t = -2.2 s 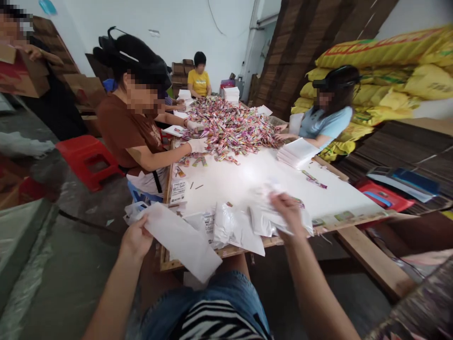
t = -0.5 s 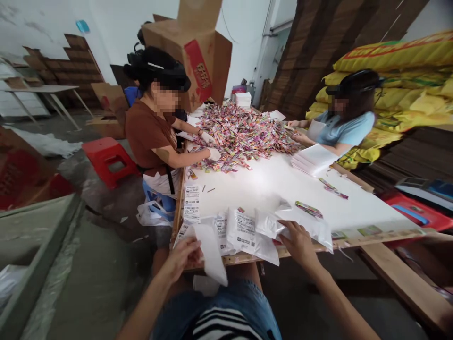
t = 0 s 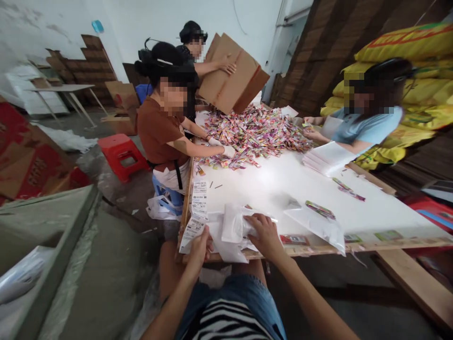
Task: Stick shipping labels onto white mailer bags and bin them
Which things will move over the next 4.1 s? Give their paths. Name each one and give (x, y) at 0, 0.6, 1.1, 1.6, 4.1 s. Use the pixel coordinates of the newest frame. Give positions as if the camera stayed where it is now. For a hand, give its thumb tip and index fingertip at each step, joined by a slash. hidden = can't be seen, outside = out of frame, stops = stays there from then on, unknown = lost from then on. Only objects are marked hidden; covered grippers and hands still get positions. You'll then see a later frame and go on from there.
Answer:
strip of shipping labels: (196, 227) (186, 237) (207, 243) (179, 232) (210, 232)
white mailer bag: (239, 225) (233, 231) (248, 231) (248, 231) hidden
left hand: (205, 226)/(211, 242) (185, 254)/(190, 246) unknown
right hand: (253, 234)/(244, 217) (246, 238)/(233, 224) (220, 242)/(219, 234) (249, 231)/(248, 237) (234, 240)/(235, 223)

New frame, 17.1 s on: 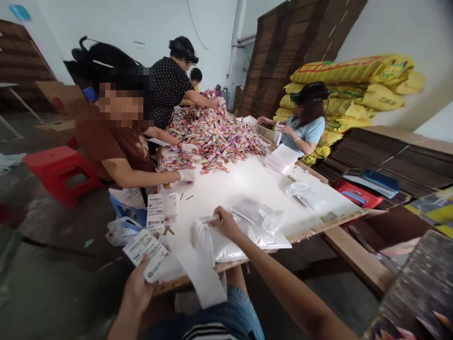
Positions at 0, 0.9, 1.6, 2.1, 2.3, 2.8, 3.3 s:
strip of shipping labels: (150, 253) (169, 246) (171, 245) (162, 252) (133, 258) (164, 253) (180, 255)
white mailer bag: (256, 213) (261, 185) (221, 245) (216, 238) stops
shipping label: hidden hidden hidden (182, 266) (219, 231) (207, 244) (209, 241)
left hand: (151, 256)/(153, 247) (172, 255)/(172, 248) (181, 259)/(176, 249) (168, 255)/(171, 245) (146, 262)/(147, 251) (175, 258)/(173, 250) (182, 253)/(191, 248)
right hand: (215, 219)/(217, 215) (273, 178)/(273, 180) (190, 230)/(190, 216) (203, 273)/(203, 280) (227, 223)/(227, 226) (207, 271)/(203, 236) (201, 270)/(196, 273)

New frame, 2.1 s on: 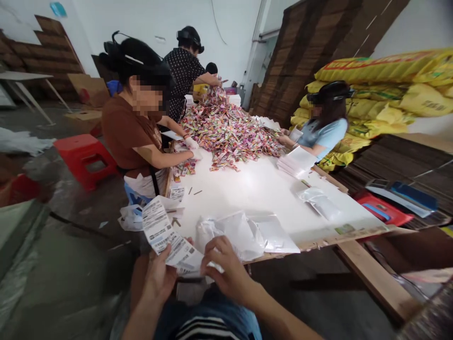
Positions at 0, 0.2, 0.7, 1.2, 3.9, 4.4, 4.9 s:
strip of shipping labels: (168, 241) (142, 242) (170, 241) (185, 246) hidden (194, 239) (189, 260)
white mailer bag: (321, 204) (321, 204) (321, 204) (321, 204) (307, 192) (277, 230) (278, 241)
shipping label: (186, 256) (225, 227) (211, 239) stops
left hand: (174, 244)/(177, 235) (153, 248)/(154, 238) (180, 248)/(179, 240) (188, 244)/(196, 241) unknown
right hand: (208, 266)/(206, 273) (235, 220)/(234, 224) (210, 265)/(208, 230) (205, 263)/(200, 265) (312, 211)/(312, 212) (267, 251)/(266, 234) (239, 275)/(239, 283)

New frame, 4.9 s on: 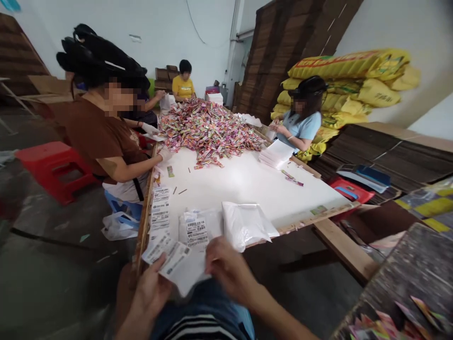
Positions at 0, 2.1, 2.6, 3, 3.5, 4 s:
strip of shipping labels: (168, 255) hidden hidden (164, 237) (167, 220) (167, 231)
red snack packet: hidden hidden hidden (242, 229) (244, 227) (207, 197)

